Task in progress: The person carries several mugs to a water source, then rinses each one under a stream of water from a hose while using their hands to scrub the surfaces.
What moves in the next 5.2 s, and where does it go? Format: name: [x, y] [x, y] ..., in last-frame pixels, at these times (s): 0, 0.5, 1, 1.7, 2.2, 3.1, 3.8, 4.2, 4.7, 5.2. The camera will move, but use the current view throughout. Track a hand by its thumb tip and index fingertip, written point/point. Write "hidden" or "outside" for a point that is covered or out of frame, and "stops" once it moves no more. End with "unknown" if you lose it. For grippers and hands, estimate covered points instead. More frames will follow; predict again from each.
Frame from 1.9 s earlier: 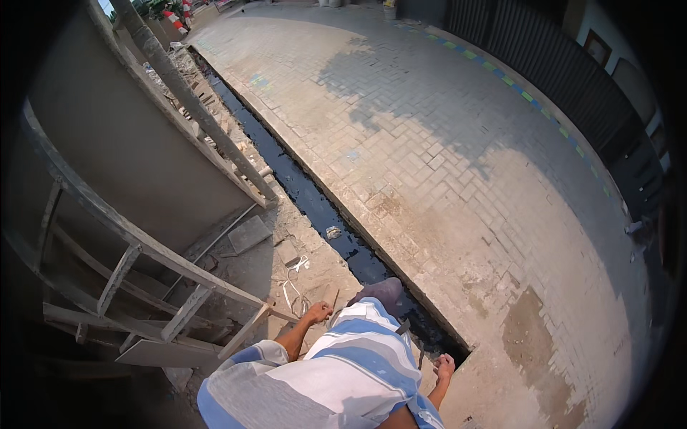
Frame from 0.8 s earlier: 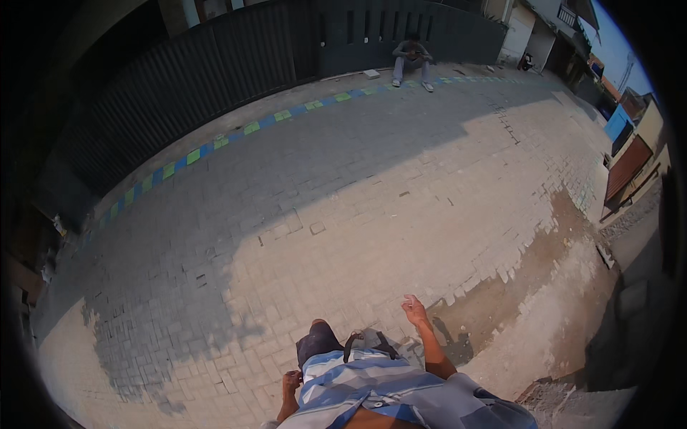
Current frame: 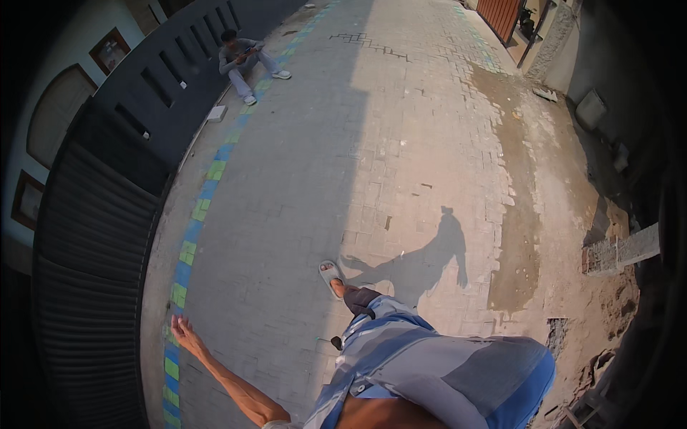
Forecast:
white mug with brown interior: [146, 135] [146, 135] [146, 135] [146, 135] [146, 135] [149, 131] [177, 85] [175, 83] [171, 87] [169, 94]
left hand: [181, 322]/[177, 318] [273, 314]/[275, 317] [144, 184]/[143, 183] [151, 127]/[153, 129] [148, 135]/[147, 141] [151, 132]/[155, 134] [187, 81]/[182, 84] [183, 81]/[180, 83] [178, 86]/[178, 88] [174, 93]/[175, 95]
right hand: [454, 339]/[454, 339] [245, 141]/[247, 136] [259, 172]/[262, 173] [200, 85]/[201, 85] [192, 90]/[193, 89] [186, 79]/[187, 80] [187, 77]/[188, 77] [182, 78]/[183, 78] [194, 63]/[193, 64] [200, 66]/[201, 67]

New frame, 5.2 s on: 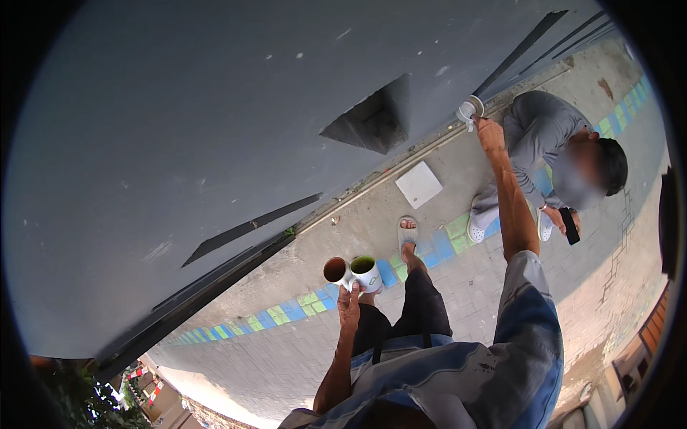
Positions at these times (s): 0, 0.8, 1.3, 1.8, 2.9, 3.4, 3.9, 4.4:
white mug with brown interior: [337, 271] [312, 317] [295, 316] [319, 352] [483, 412] [534, 384] [556, 378] [585, 380]
white mug with green interior: [365, 272] [334, 298] [310, 291] [325, 328] [468, 412] [525, 390] [553, 380] [582, 383]
white mug with white interior: [470, 110] [361, 290] [314, 302] [343, 324] [464, 404] [516, 389] [545, 381] [576, 383]
clear drinking glass: [321, 170] [321, 170] [321, 170] hidden [352, 383] outside outside outside
left hand: [351, 285]/[353, 281] [365, 311]/[348, 300] [337, 299]/[331, 295] [357, 332]/[353, 329] [475, 392]/[475, 391] [521, 377]/[523, 374] [546, 373]/[548, 370] [579, 376]/[579, 374]
right hand: [472, 121]/[470, 117] [371, 298]/[374, 291] [325, 302]/[332, 299] [346, 165]/[335, 147] [366, 385]/[349, 389] outside outside [534, 425]/outside

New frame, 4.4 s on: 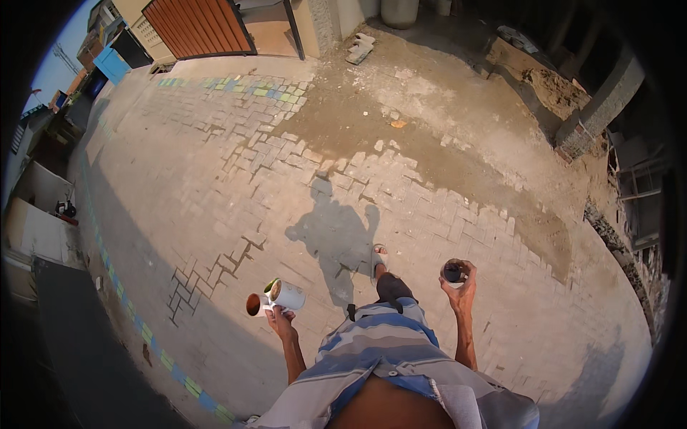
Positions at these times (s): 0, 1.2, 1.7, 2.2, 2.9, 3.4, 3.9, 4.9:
white mug with brown interior: [257, 305] [208, 106] [213, 72] [231, 27] outside outside outside outside
white mug with green interior: [269, 290] [216, 102] [220, 70] [240, 24] outside outside outside outside
white mug with white interior: [287, 295] [226, 103] [229, 71] [245, 24] outside outside outside outside
clear drinking glass: [455, 272] [340, 64] [319, 27] [253, 9] outside outside outside outside
left hand: [275, 306]/[274, 303] [219, 104]/[219, 106] [223, 70]/[222, 74] [239, 25]/[239, 28] outside outside outside outside
right hand: [440, 278]/[461, 260] [341, 62]/[347, 69] [320, 32]/[331, 30] [251, 13]/[256, 8] outside outside outside outside

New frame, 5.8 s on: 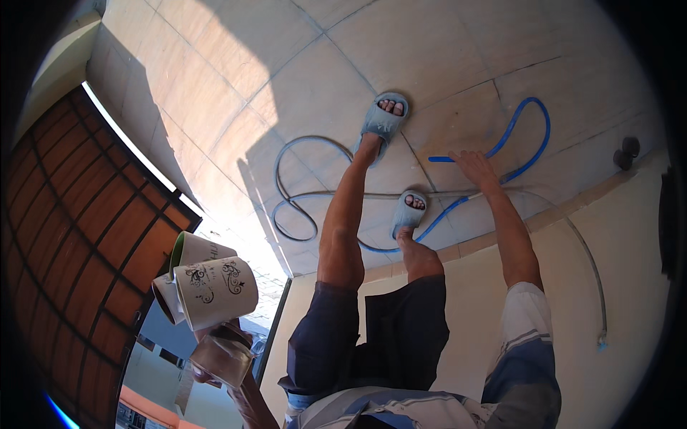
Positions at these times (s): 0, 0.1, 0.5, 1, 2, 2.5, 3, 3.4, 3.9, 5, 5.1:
white mug with brown interior: [169, 297] [189, 343] outside [224, 423] [192, 385] [151, 344] [117, 311] [84, 276] [53, 236] hidden hidden
white mug with green interior: [195, 250] [194, 311] outside [215, 414] [187, 378] [146, 339] hidden hidden hidden hidden hidden
white mug with white interior: [215, 292] [221, 346] outside [217, 410] [187, 371] [145, 334] [111, 300] [79, 267] [50, 227] hidden hidden
clear drinking glass: [222, 358] [246, 374] [261, 423] [237, 410] [198, 370] [156, 330] [121, 297] [88, 265] [59, 226] [31, 135] [34, 123]
blue and grey water hose: [496, 150] [507, 185] [469, 245] [226, 330] [163, 290] [136, 272] [91, 252] [60, 225] [40, 191] [37, 117] [40, 109]
left hand: [208, 335]/[210, 285] [222, 371]/[218, 320] outside/[242, 397] [234, 413]/[232, 398] [196, 373]/[199, 367] [156, 336]/[157, 331] [120, 303]/[123, 297] [87, 269]/[88, 264] [57, 231]/[59, 226] [30, 136]/[31, 133] [32, 125]/[34, 121]
right hand: [462, 163]/[448, 150] [475, 178]/[460, 158] [471, 256]/[470, 230] [230, 334]/[213, 320] [151, 285]/[147, 279] [126, 268]/[125, 263] [77, 247]/[76, 242] [50, 223]/[47, 218] [31, 188]/[30, 183] unknown

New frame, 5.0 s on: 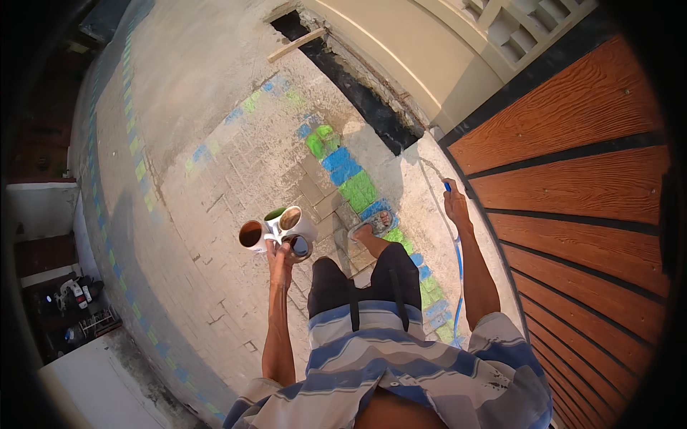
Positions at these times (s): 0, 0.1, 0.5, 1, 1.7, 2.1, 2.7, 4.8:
white mug with brown interior: [254, 236] [274, 195] [324, 131] [321, 128] [323, 144] stops
white mug with green interior: [275, 218] [294, 181] [337, 127] [330, 121] [330, 137] stops
white mug with white interior: [296, 223] [313, 185] [349, 130] [340, 124] [343, 136] stops
clear drinking glass: [297, 248] [312, 212] [344, 149] [335, 139] [339, 157] [339, 165] [383, 136] [391, 132]
blue and grey water hose: [458, 252] [447, 225] [411, 190] [400, 158] [403, 154] [406, 158] stops
left hand: [285, 244]/[277, 230] [302, 209]/[296, 197] [338, 145]/[334, 142] [331, 137]/[326, 134] [336, 155]/[325, 150] [337, 162]/[323, 160] [383, 128]/[387, 133] [392, 122]/[390, 124]
right hand: [443, 192]/[442, 180] [439, 182]/[438, 171] [410, 172]/[410, 164] [394, 144]/[393, 140] [396, 140]/[395, 138] [400, 143]/[401, 141] [400, 137]/[407, 143] [401, 136]/[408, 141]

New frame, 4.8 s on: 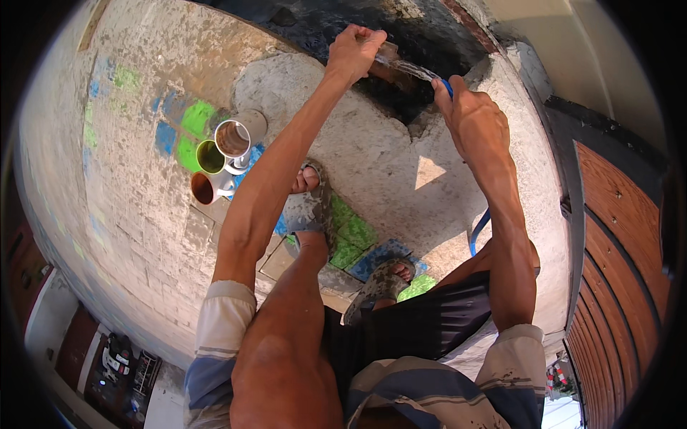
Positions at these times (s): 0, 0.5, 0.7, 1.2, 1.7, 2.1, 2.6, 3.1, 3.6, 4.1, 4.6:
clear drinking glass: [383, 59] [376, 51] [379, 51] [369, 53] [337, 48] [336, 44] [380, 43] [405, 31] [353, 33] [365, 32] [347, 26]
blue and grey water hose: [480, 225] [472, 217] [469, 214] [453, 207] [389, 162] stops
left hand: [380, 30]/[373, 35] [362, 28]/[375, 34] [367, 25]/[381, 36] [354, 30]/[370, 39] [322, 35]/[344, 34] [314, 27]/[339, 36] [367, 18]/[382, 30] [386, 12]/[399, 28] [347, 16]/[361, 28] [340, 19]/[352, 27] [321, 13]/[331, 21]
right hand: [433, 86]/[455, 97] [422, 80]/[443, 90] [419, 79]/[439, 86] [401, 76]/[418, 76] [342, 40]/[339, 57] [335, 35]/[332, 63] [377, 15]/[374, 34] [404, 14]/[400, 26] [350, 25]/[356, 38] [370, 7]/[365, 29] [342, 29]/[356, 19]

